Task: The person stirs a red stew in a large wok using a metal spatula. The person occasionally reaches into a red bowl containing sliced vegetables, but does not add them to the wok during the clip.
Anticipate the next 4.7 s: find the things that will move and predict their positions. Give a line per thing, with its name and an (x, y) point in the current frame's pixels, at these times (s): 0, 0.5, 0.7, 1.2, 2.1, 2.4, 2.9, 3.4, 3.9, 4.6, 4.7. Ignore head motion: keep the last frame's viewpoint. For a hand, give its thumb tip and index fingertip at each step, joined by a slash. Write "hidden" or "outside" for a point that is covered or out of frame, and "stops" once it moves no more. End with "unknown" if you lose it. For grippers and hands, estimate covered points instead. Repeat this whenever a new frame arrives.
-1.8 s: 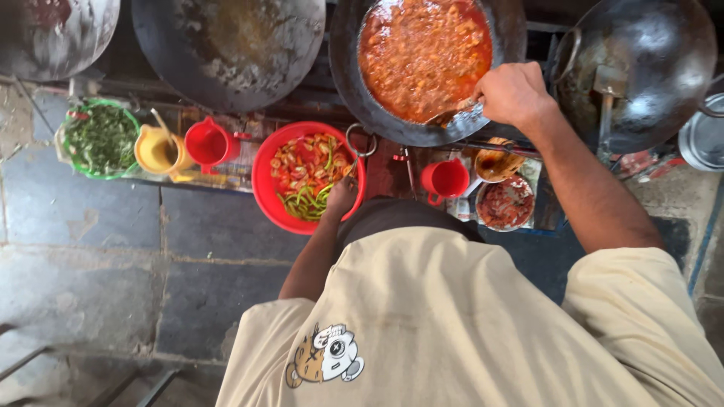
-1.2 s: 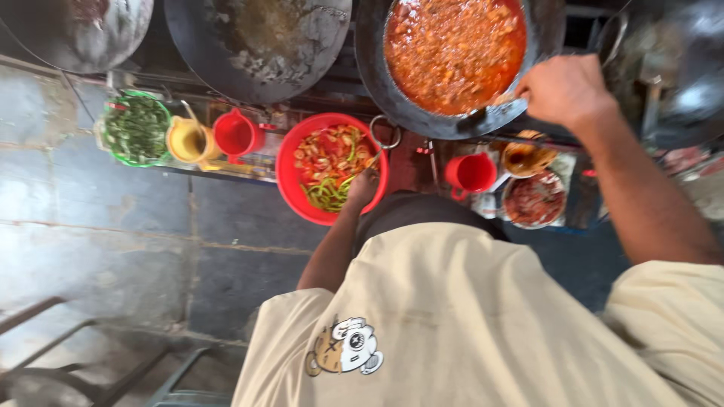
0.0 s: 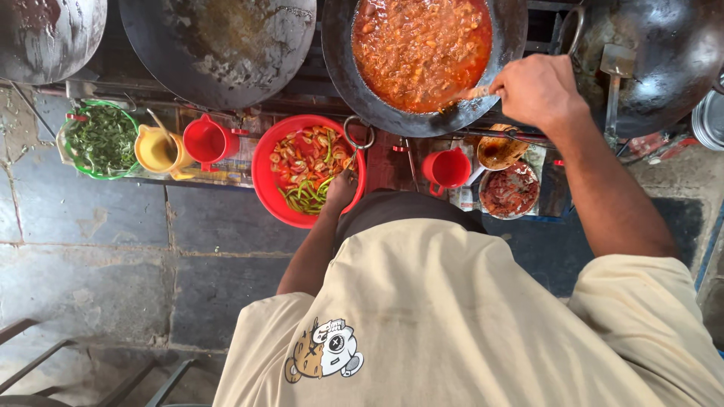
long sauce-stained metal spatula: (480, 92) (482, 99) (505, 82) (491, 102) (473, 138) stops
right hand: (502, 93)/(491, 92) (500, 106)/(494, 102) (538, 98)/(534, 84) (483, 158)/(482, 158) (471, 173)/(468, 172) (467, 174)/(463, 173) (467, 177)/(463, 175) stops

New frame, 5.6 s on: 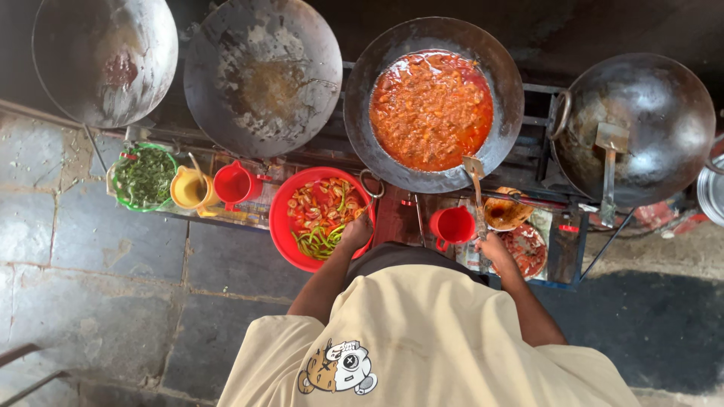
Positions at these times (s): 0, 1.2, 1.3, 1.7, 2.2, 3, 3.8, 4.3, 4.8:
long sauce-stained metal spatula: (478, 200) (479, 201) (480, 200) (479, 199) (482, 203) (482, 201) (480, 199) (489, 196) (522, 178)
right hand: (471, 236)/(467, 234) (472, 237)/(470, 238) (473, 237)/(471, 236) (471, 242)/(467, 238) (472, 237)/(470, 235) (476, 242)/(468, 237) (468, 238)/(462, 236) (473, 228)/(470, 224) (557, 198)/(530, 181)

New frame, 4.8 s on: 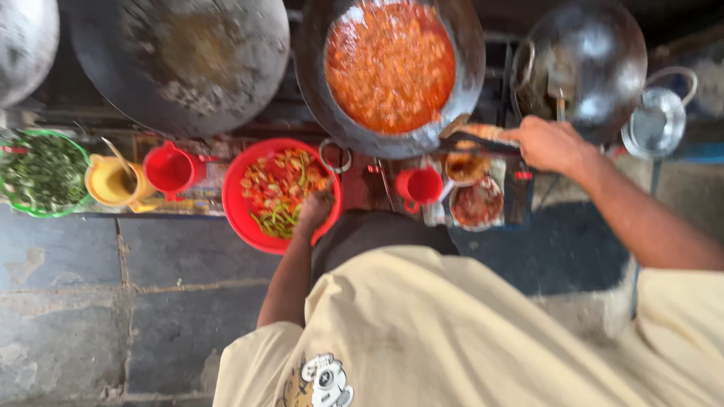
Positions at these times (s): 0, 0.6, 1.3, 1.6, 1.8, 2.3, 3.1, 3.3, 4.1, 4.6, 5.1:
long sauce-stained metal spatula: (491, 133) (425, 66) (422, 28) (403, 19) (397, 39) (390, 47) (500, 58) (473, 8) outside (368, 79) (459, 145)
right hand: (525, 150)/(498, 136) (458, 85)/(439, 70) (435, 61)/(423, 32) (421, 45)/(408, 29) (424, 61)/(404, 45) (420, 70)/(401, 62) (539, 76)/(515, 60) (516, 13)/(494, 2) outside (399, 106)/(379, 96) (499, 166)/(473, 148)

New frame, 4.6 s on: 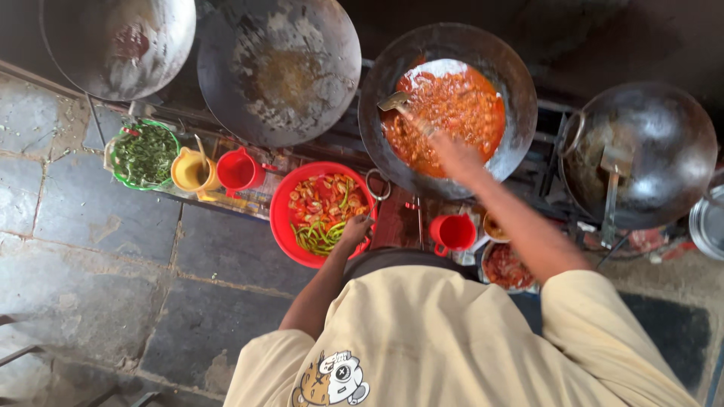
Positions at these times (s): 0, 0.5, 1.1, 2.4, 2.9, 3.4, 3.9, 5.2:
long sauce-stained metal spatula: (421, 124) (495, 197) (424, 62) (496, 155) (466, 170) (440, 191) (436, 189) (425, 164)
left hand: (376, 216)/(377, 221) (372, 220)/(373, 223) (364, 225)/(363, 226) (382, 226)/(376, 221) (389, 228)/(382, 220) (382, 230)/(377, 223) (379, 230)/(376, 224) (369, 226)/(367, 220)
right hand: (445, 152)/(428, 140) (531, 224)/(508, 202) (428, 91)/(427, 50) (506, 202)/(503, 194) (488, 219)/(483, 202) (461, 228)/(460, 212) (459, 227)/(458, 211) (444, 205)/(444, 188)

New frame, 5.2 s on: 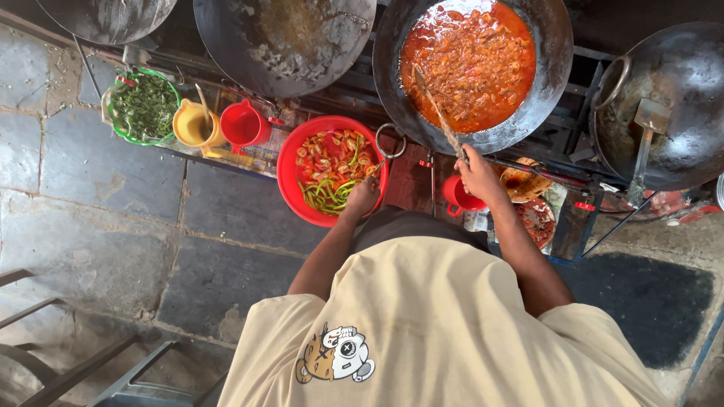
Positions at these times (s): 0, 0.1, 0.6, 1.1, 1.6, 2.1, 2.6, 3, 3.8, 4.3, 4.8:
long sauce-stained metal spatula: (442, 119) (443, 123) (449, 121) (445, 122) (453, 109) (469, 87) (449, 70) (443, 76) (448, 72) (438, 79) (436, 79)
right hand: (461, 163)/(462, 145) (464, 167)/(464, 150) (474, 164)/(474, 148) (470, 159)/(469, 139) (487, 145)/(479, 123) (507, 87)/(492, 78) (482, 45)/(464, 44) (473, 56)/(453, 57) (476, 58)/(462, 58) (469, 68)/(461, 63) (475, 73)/(452, 71)

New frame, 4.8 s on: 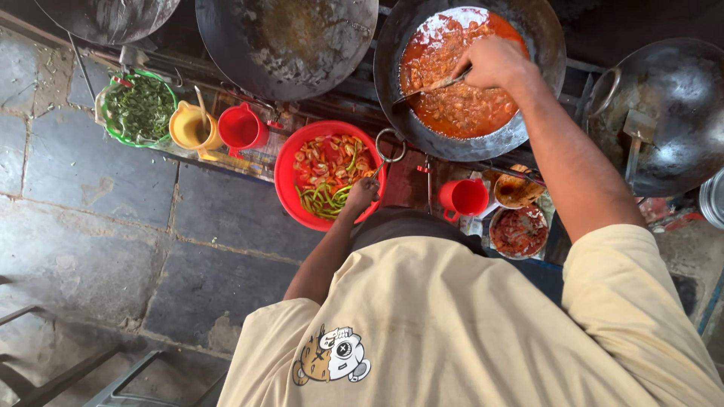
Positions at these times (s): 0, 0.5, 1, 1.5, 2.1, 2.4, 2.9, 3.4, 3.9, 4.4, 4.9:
long sauce-stained metal spatula: (436, 86) (447, 96) (501, 105) (498, 149) (482, 169) (482, 170) (482, 170) (484, 174) stops
right hand: (474, 81)/(451, 78) (486, 102)/(465, 96) (521, 153)/(520, 130) (490, 193)/(492, 191) (470, 200)/(477, 193) (470, 199)/(474, 191) (467, 203)/(468, 200) (468, 207)/(469, 204) stops

